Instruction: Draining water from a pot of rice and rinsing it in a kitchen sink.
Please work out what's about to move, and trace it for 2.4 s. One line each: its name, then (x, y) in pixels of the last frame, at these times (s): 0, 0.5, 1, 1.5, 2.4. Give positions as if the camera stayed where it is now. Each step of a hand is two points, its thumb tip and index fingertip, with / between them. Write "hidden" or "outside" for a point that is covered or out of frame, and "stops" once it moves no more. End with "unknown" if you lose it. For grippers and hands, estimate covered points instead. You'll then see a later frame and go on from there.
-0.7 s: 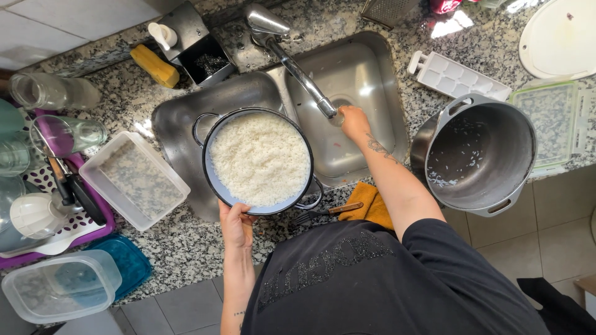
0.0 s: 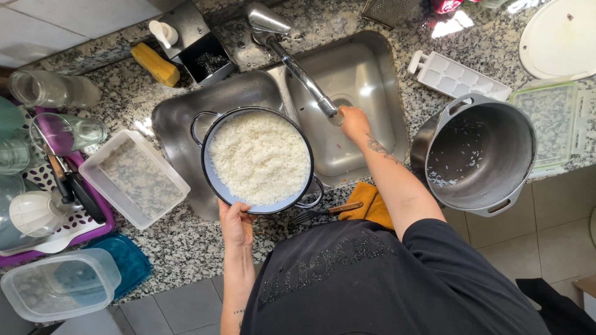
blue enamel colander of white rice: (257, 160) (260, 162) (263, 174) (262, 184) (276, 175)
left hand: (248, 207)/(229, 184) (250, 208)/(231, 186) (254, 221)/(231, 197) (255, 234)/(232, 211) (266, 225)/(241, 199)
right hand: (349, 120)/(341, 113) (348, 122)/(341, 114) (356, 164)/(352, 155) (356, 189)/(353, 178) (343, 191)/(329, 180)

